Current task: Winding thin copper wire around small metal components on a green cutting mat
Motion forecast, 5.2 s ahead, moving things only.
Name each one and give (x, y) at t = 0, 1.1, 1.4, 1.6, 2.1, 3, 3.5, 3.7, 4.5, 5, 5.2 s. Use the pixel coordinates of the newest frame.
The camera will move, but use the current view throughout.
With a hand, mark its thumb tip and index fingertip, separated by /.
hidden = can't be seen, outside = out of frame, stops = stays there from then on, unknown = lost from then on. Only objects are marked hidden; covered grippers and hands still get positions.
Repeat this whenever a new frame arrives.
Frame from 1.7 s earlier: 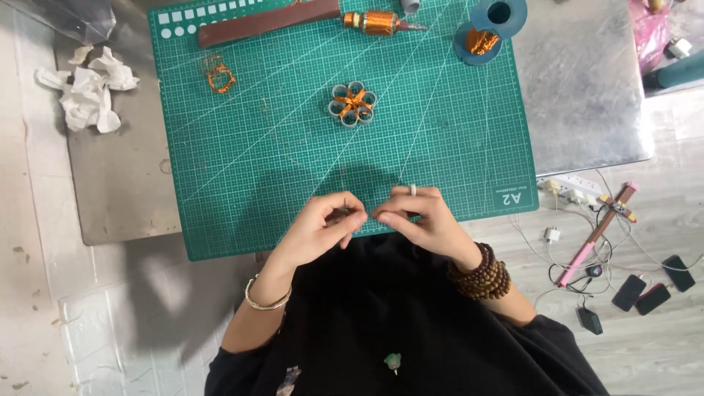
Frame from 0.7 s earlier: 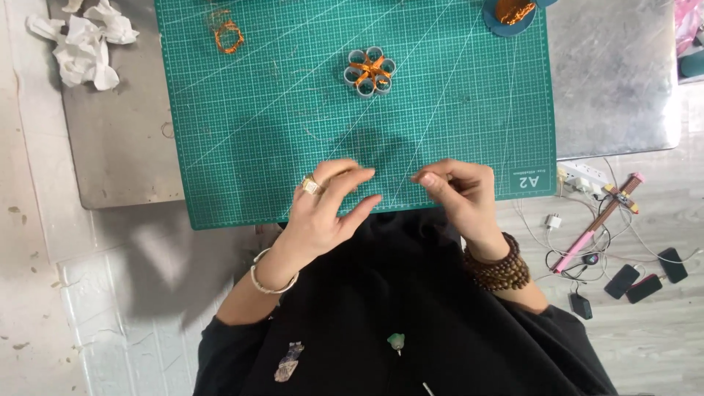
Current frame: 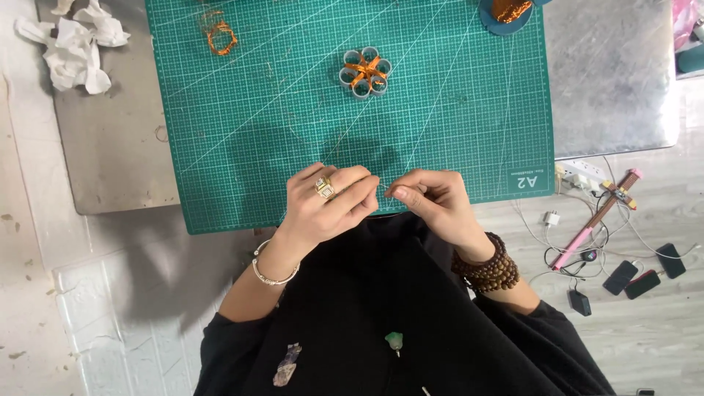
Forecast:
grey ring cluster wound with copper wire: (364, 73) (369, 72) (365, 71) (345, 62) (342, 67) (360, 88) stops
left hand: (369, 177)/(371, 185) (376, 90)/(352, 57) (377, 88)/(360, 62) (360, 77)/(346, 49) (349, 68)/(350, 58) (358, 75)/(368, 68) stops
right hand: (396, 188)/(385, 194) (423, 160)/(412, 166) (414, 162)/(406, 167) (420, 138)/(415, 141) (391, 54)/(404, 69) (379, 72)/(399, 77) (386, 64)/(391, 69) (393, 59)/(394, 63) (387, 69)/(390, 72) (380, 84)/(379, 81) (377, 85)/(376, 81)

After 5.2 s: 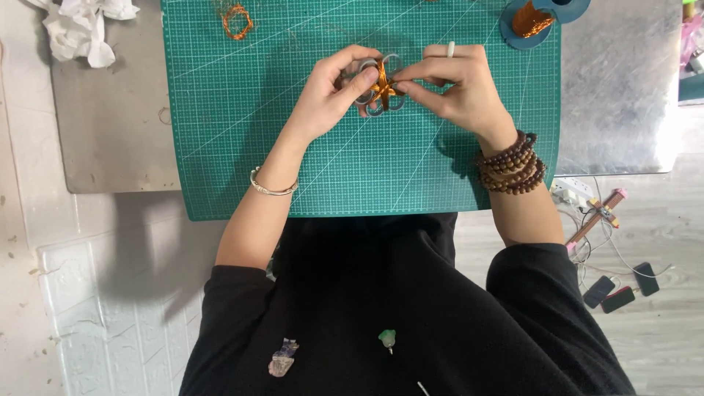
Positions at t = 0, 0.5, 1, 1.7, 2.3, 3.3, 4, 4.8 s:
grey ring cluster wound with copper wire: (376, 86) (381, 83) (382, 84) (382, 81) (380, 82) (381, 85) (379, 77) (372, 54)
left hand: (378, 73)/(387, 64) (388, 96)/(387, 67) (384, 91)/(384, 70) (377, 77)/(391, 66) (382, 103)/(385, 67) (388, 97)/(392, 71) (380, 92)/(386, 57) (360, 58)/(368, 36)
right hand: (395, 83)/(395, 79) (396, 83)/(395, 74) (409, 69)/(410, 70) (402, 67)/(402, 64) (402, 64)/(407, 56) (400, 68)/(403, 62) (417, 57)/(413, 51) (410, 59)/(411, 60)

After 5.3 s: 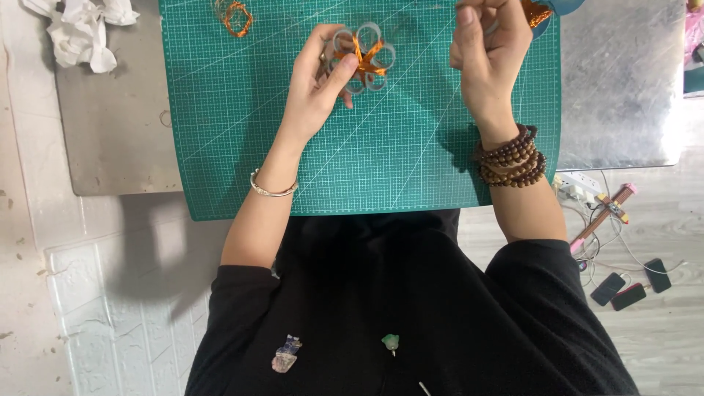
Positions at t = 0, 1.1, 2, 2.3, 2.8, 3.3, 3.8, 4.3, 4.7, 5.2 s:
grey ring cluster wound with copper wire: (361, 58) (366, 68) (370, 78) (371, 76) (370, 71) (338, 43) (358, 95) (320, 63) (310, 52) (351, 110)
left hand: (355, 59)/(356, 41) (364, 79)/(358, 39) (369, 89)/(368, 39) (370, 89)/(372, 46) (376, 81)/(369, 50) (330, 46)/(340, 45) (361, 92)/(364, 94) (329, 71)/(318, 55) (312, 65)/(304, 48) (351, 112)/(353, 94)
right hand: (471, 14)/(459, 10) (423, 51)/(421, 48) (417, 68)/(411, 61) (400, 75)/(393, 74) (395, 83)/(394, 76) (368, 85)/(374, 96) (388, 64)/(388, 71) (364, 96)/(365, 113) (359, 123)/(355, 137) (362, 105)/(360, 114)

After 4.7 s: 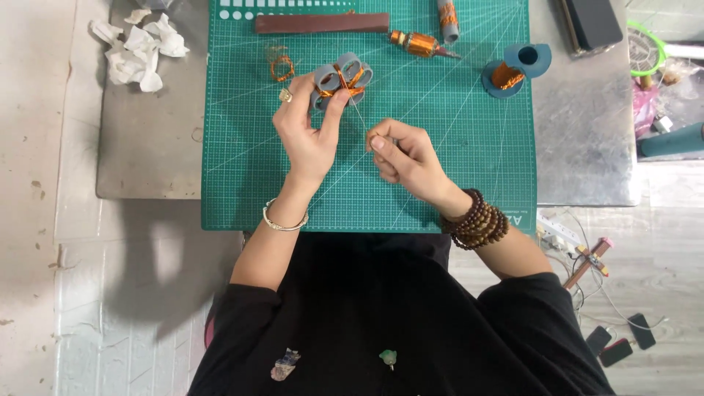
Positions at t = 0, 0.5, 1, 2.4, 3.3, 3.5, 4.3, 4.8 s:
grey ring cluster wound with copper wire: (342, 82) (370, 127) (331, 87) (342, 137) (336, 102) (355, 144) (356, 94) (358, 117)
loose coil of thin copper wire: (282, 67) (282, 67) (276, 73) (294, 96) hidden hidden (400, 174) (398, 180)
left hand: (343, 92)/(336, 80) (371, 128)/(373, 116) (332, 93)/(327, 83) (354, 149)/(342, 142) (329, 110)/(320, 99) (351, 145)/(352, 134) (341, 95)/(341, 87) (361, 120)/(359, 90)
right hand: (375, 140)/(369, 152) (376, 128)/(374, 136) (362, 137)/(352, 152) (381, 111)/(389, 129) (362, 150)/(365, 160) (369, 144)/(362, 145) (378, 126)/(380, 136) (370, 138)/(366, 140)

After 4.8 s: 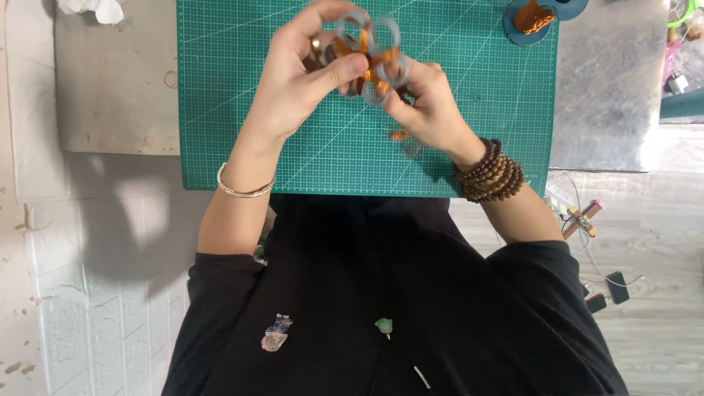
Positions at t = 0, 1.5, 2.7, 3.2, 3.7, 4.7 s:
grey ring cluster wound with copper wire: (364, 57) (345, 37) (360, 44) (361, 27) (372, 37) (337, 21)
loose coil of thin copper wire: (404, 137) hidden (414, 116) (411, 109) (398, 107) (422, 92)
left hand: (368, 60)/(366, 21) (364, 53)/(359, 65) (379, 63)/(378, 67) (377, 65)/(374, 63) (378, 76)/(376, 65) (357, 53)/(349, 46)
right hand: (375, 86)/(370, 88) (415, 62)/(421, 75) (388, 87)/(391, 63) (391, 73)/(397, 72) (401, 72)/(394, 81) (417, 60)/(414, 76)

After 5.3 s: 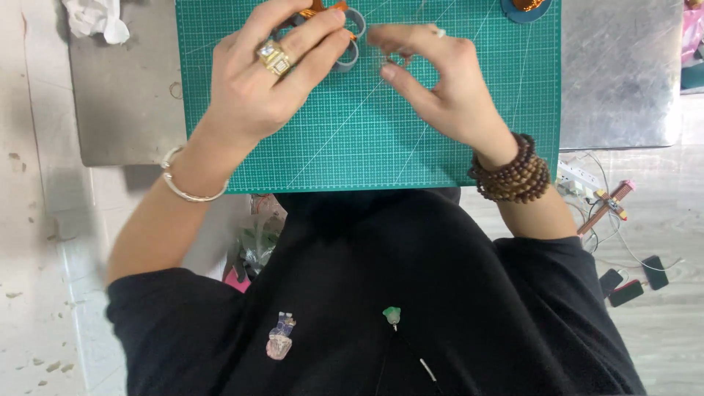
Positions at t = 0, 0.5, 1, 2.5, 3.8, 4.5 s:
grey ring cluster wound with copper wire: (328, 31) (322, 41) (311, 52) (302, 26) stops
loose coil of thin copper wire: (396, 61) (396, 61) (377, 69) (388, 61) (379, 55) (414, 42)
left hand: (336, 26)/(343, 28) (325, 38)/(325, 24) (317, 35)/(322, 36) (362, 80)/(357, 84) (354, 74)/(351, 75) (357, 67)/(360, 64)
right hand: (378, 72)/(371, 49) (380, 82)/(375, 55) (394, 76)/(390, 64) (408, 69)/(412, 79) (369, 76)/(369, 57) (413, 61)/(413, 55)

